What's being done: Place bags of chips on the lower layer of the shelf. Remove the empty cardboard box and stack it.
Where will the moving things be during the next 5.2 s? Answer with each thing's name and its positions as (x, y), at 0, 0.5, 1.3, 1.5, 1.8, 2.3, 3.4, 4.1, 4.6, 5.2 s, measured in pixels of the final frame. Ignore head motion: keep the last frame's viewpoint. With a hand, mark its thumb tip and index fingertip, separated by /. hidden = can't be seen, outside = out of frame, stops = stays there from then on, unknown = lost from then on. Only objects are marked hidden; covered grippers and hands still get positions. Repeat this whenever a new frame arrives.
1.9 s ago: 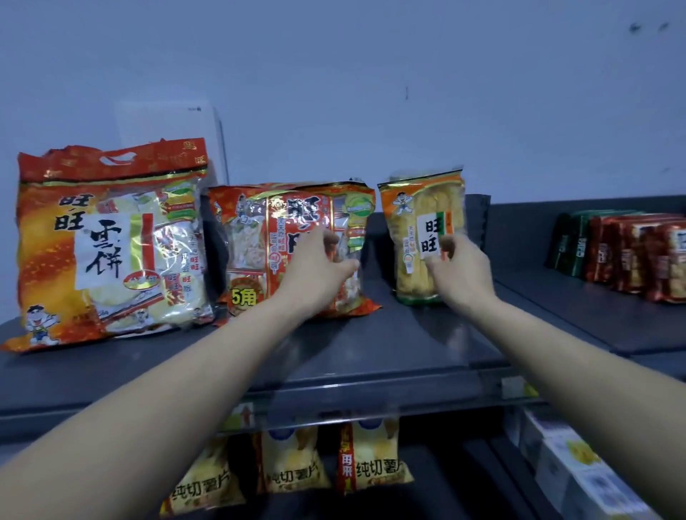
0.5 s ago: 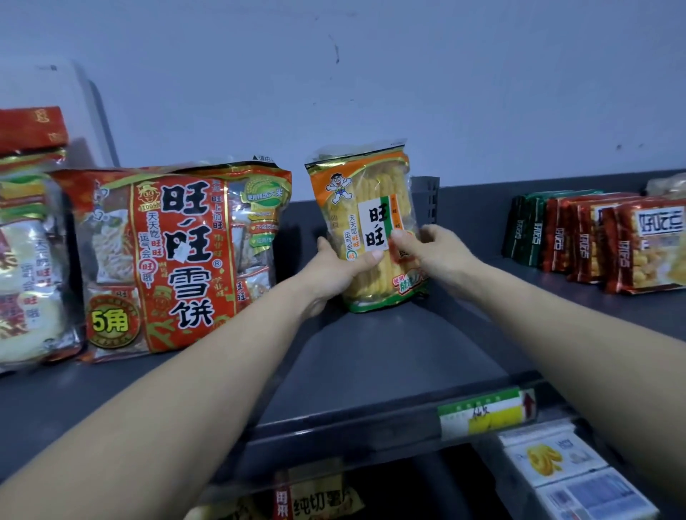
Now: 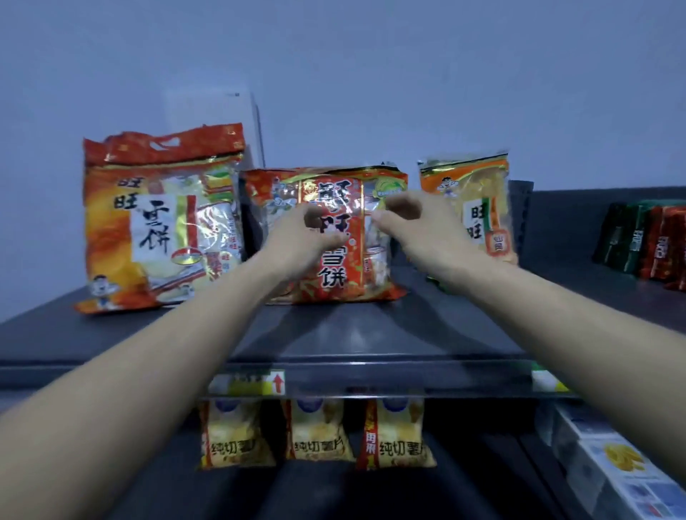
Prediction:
large orange rice cracker bag with handle: (163, 222) (195, 218) (176, 210) (155, 211) (135, 214) (135, 214) hidden hidden hidden hidden
left hand: (347, 236)/(326, 212) (142, 285)/(82, 261) (124, 287)/(88, 252) (116, 277)/(83, 255) (140, 281)/(122, 249) (263, 512)/(250, 441) outside outside outside unknown
right hand: (368, 208)/(378, 197) (167, 281)/(219, 248) (165, 287)/(205, 262) (158, 285)/(189, 257) (154, 307)/(186, 274) outside/(357, 468) outside outside unknown

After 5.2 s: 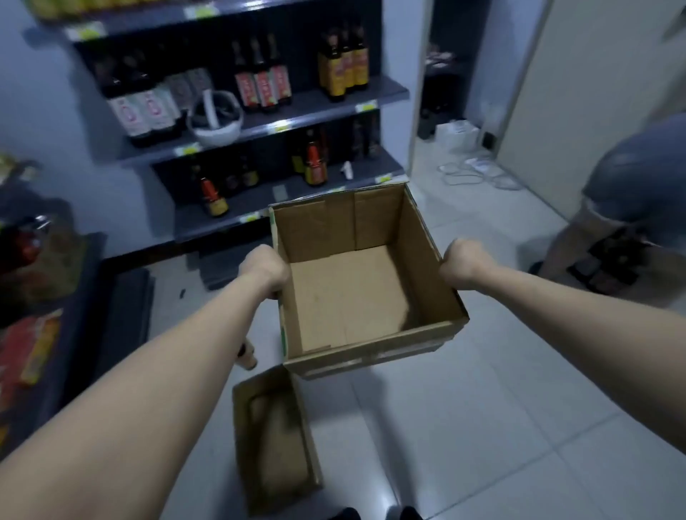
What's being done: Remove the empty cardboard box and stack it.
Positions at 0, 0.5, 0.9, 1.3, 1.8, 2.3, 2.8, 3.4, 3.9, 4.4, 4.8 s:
square cardboard box with green trim: (362, 281) (565, 281) outside outside outside outside outside outside stops
left hand: (276, 274)/(283, 278) (497, 230)/(499, 234) (653, 277)/(652, 285) outside outside outside outside outside outside outside (461, 413)/(456, 414)
right hand: (451, 267)/(451, 273) outside outside outside outside outside outside outside outside outside (513, 364)/(505, 349)

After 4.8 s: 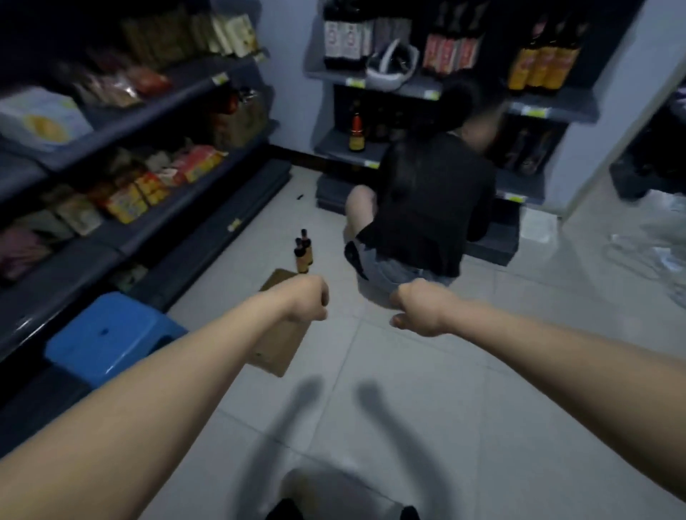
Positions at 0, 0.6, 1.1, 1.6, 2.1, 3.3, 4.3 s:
narrow rectangular cardboard box: (279, 327) (279, 327) (279, 327) (284, 324) (289, 325) outside outside
left hand: (326, 312)/(324, 311) (235, 264)/(239, 267) (247, 278)/(246, 279) (248, 302)/(247, 302) (242, 315)/(244, 315) (430, 485)/(426, 482) outside
right hand: (391, 318)/(403, 313) (285, 265)/(294, 268) (282, 277)/(290, 280) (278, 309)/(287, 312) (294, 333)/(297, 332) outside outside

